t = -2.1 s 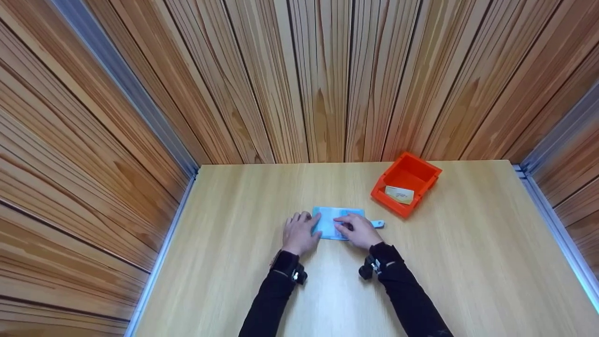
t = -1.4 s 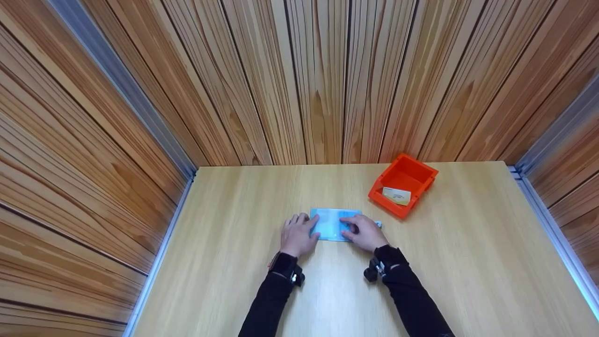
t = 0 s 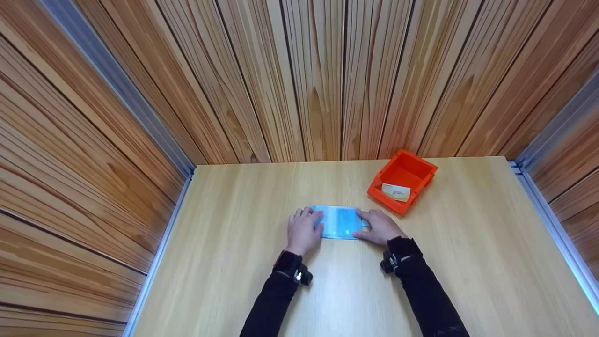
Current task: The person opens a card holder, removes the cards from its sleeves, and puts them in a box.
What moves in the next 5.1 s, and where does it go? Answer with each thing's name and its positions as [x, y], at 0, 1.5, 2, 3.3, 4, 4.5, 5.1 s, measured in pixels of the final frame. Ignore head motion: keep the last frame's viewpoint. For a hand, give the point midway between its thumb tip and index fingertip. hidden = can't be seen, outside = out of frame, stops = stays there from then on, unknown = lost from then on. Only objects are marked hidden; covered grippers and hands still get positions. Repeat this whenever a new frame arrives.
blue card: [347, 222] [348, 222] [348, 223] [325, 220] [330, 211] stops
left hand: [327, 219] [340, 222] [342, 221] [321, 219] [324, 210] stops

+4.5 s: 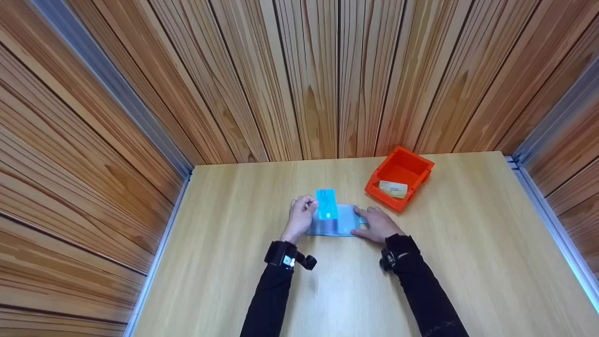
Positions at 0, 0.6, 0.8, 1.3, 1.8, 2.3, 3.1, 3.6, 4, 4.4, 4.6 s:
blue card: [327, 204] [326, 206] [330, 207] [338, 209] [340, 207] [357, 194] [394, 181] [398, 183] [396, 184] stops
left hand: [321, 204] [321, 205] [324, 206] [332, 208] [331, 209] [326, 214] [322, 220] stops
right hand: [356, 220] [359, 217] [362, 213] [349, 213] [352, 210] [368, 199] [402, 188] [405, 189] stops

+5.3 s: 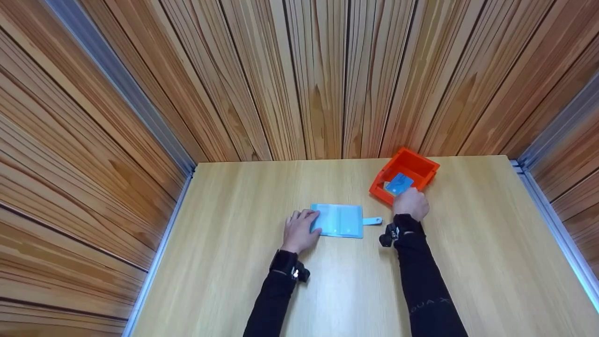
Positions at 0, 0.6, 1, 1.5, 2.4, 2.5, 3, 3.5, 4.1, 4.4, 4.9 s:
right hand: [411, 199] [410, 196] [398, 187] [377, 196] [357, 219] [356, 218] [357, 226] [351, 216] [335, 219] [338, 218] [346, 213]

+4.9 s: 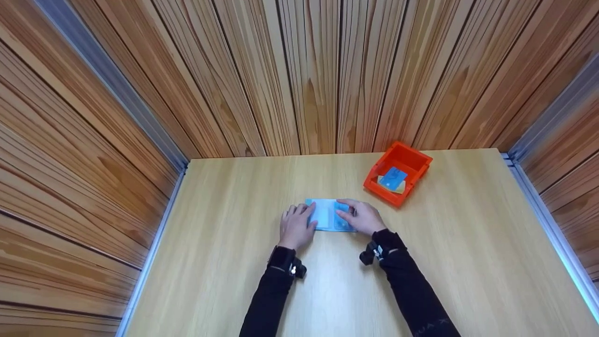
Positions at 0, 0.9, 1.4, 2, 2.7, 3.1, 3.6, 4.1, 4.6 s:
left hand: [320, 212] [319, 212] [320, 211] [333, 214] stops
right hand: [341, 207] [353, 216] stops

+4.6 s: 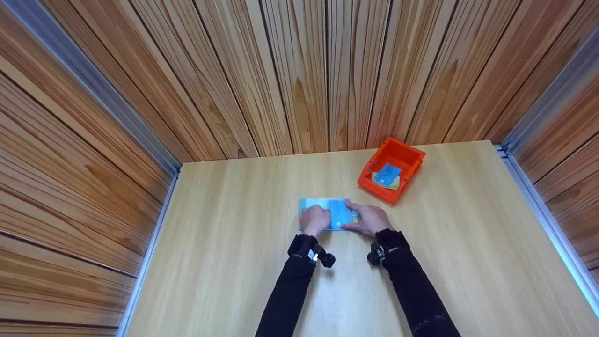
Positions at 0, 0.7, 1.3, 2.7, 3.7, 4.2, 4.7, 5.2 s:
blue card: [338, 214] [338, 214] [336, 214] [314, 212] [326, 203] [337, 204] [342, 199] [367, 180]
left hand: [331, 216] [334, 215] [333, 216] [309, 213] [320, 206] [331, 206] [332, 206] [318, 214]
right hand: [348, 214] [348, 214] [348, 214] [348, 214] [351, 204] [348, 206] [353, 199] [377, 181]

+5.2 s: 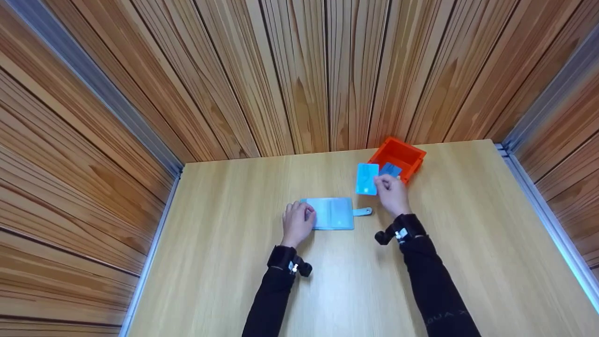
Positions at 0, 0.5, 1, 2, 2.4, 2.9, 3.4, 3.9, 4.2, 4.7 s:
blue card: [368, 179] [385, 173] [391, 173] stops
right hand: [377, 180] [396, 175] [404, 175] [409, 176] [411, 179] [410, 179] [409, 179] [397, 173] [382, 169] [355, 188]

